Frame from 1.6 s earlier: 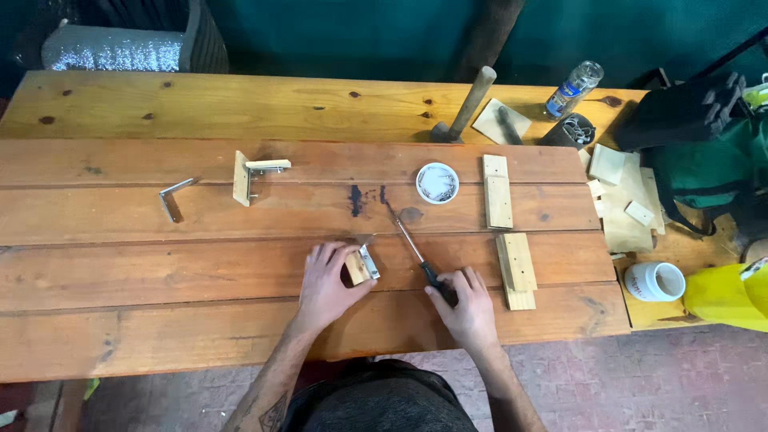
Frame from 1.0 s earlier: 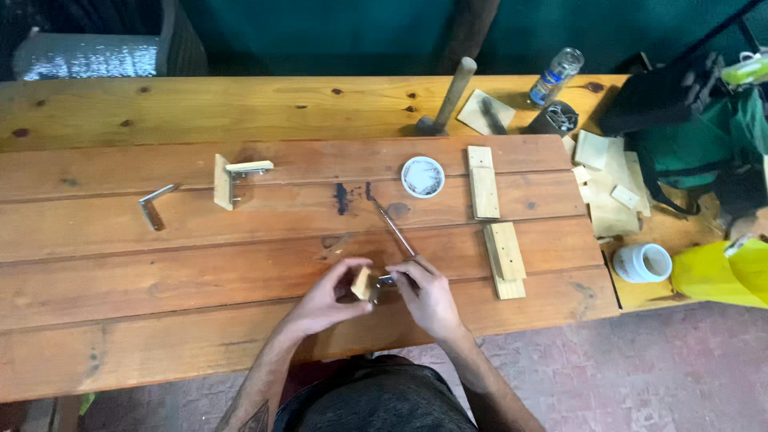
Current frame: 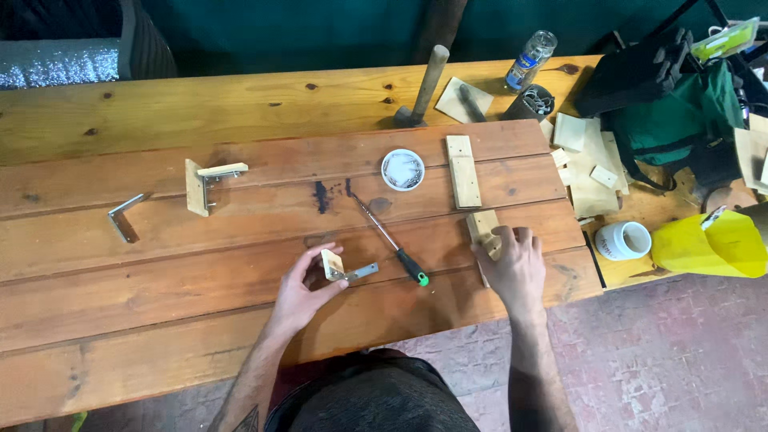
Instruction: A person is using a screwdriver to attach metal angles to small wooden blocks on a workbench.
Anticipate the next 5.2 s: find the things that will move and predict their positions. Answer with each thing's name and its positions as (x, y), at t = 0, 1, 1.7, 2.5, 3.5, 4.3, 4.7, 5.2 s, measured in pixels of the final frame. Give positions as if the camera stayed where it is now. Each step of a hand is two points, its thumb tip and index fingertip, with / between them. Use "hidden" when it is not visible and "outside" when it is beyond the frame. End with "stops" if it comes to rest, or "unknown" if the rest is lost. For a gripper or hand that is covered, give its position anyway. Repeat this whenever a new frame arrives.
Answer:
small wooden block with metal angle: (337, 268) (299, 269) (301, 261) (305, 249) (326, 229) stops
flat wooden block with drilled holes: (487, 235) (328, 268) (325, 263) (320, 257) (334, 263) stops
left hand: (350, 287)/(336, 243) (304, 288)/(300, 244) (305, 281)/(298, 230) (300, 264)/(294, 243) (309, 254)/(308, 242) (322, 256)/(320, 243) stops
right hand: (476, 250)/(497, 236) (343, 286)/(340, 270) (330, 278)/(332, 276) (323, 277)/(323, 278) (336, 295)/(328, 269) (331, 296)/(325, 272) (326, 294)/(323, 270) (325, 294)/(322, 271)

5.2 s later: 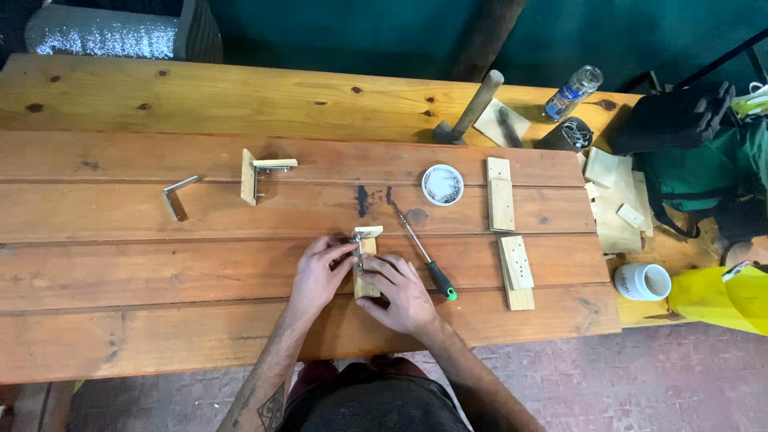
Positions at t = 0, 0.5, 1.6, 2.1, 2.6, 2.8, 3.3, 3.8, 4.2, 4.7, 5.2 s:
screwdriver with black and green handle: (426, 256) (426, 256) (426, 256) (426, 256) (426, 256) (426, 256) (423, 254) (479, 234) (392, 237) (375, 235) (372, 236)
right hand: (359, 300)/(359, 278) (359, 302)/(358, 280) (411, 205)/(410, 195) (361, 253)/(356, 245) (357, 248)/(358, 245) (357, 250)/(358, 246) (406, 263)/(419, 245) (471, 240)/(504, 207) (404, 243)/(414, 205) (389, 240)/(380, 207) (386, 241)/(374, 208)

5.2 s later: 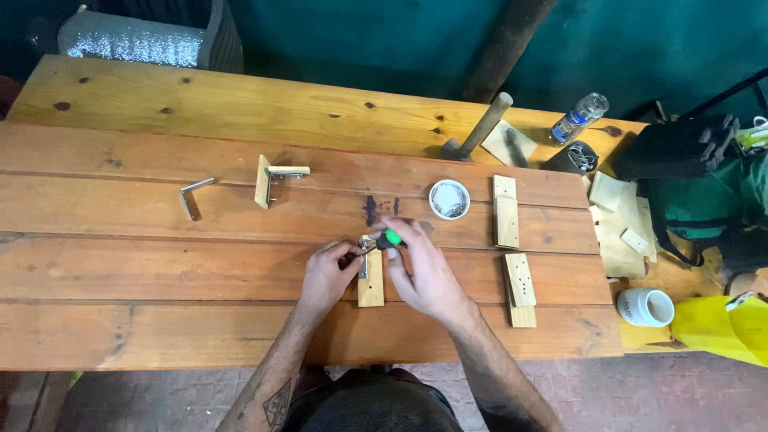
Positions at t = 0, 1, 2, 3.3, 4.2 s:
screwdriver with black and green handle: (380, 244) (379, 235) (375, 235) (407, 221) (417, 200)
right hand: (394, 248)/(385, 216) (387, 238)/(382, 215) (369, 246)/(377, 226) (399, 231)/(419, 223) (409, 242)/(404, 228)

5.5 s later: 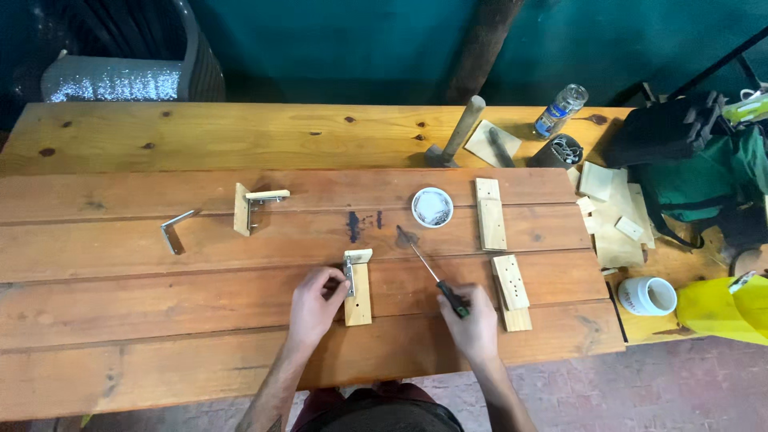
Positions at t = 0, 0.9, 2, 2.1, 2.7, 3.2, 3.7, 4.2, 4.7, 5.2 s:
screwdriver with black and green handle: (434, 277) (385, 288) (385, 288) (385, 288) (385, 288) (398, 300) (362, 340) hidden hidden hidden
right hand: (442, 299)/(454, 294) (442, 208)/(447, 208) (359, 290)/(354, 286) (357, 291)/(354, 285) (359, 288)/(360, 286) (426, 309)/(431, 283) (419, 272)/(426, 247) (385, 278)/(390, 265) (373, 278)/(383, 261) (378, 285)/(363, 262)

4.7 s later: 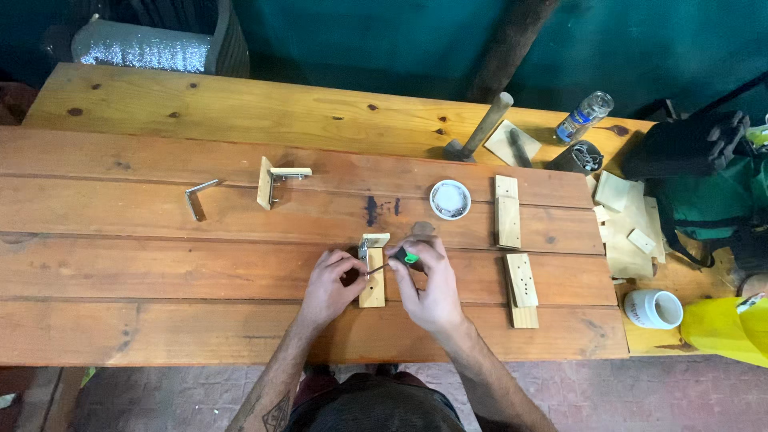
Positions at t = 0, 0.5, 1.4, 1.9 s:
right hand: (393, 260)/(405, 243) (400, 264)/(388, 240) (377, 268)/(373, 261) (378, 266)/(375, 251)

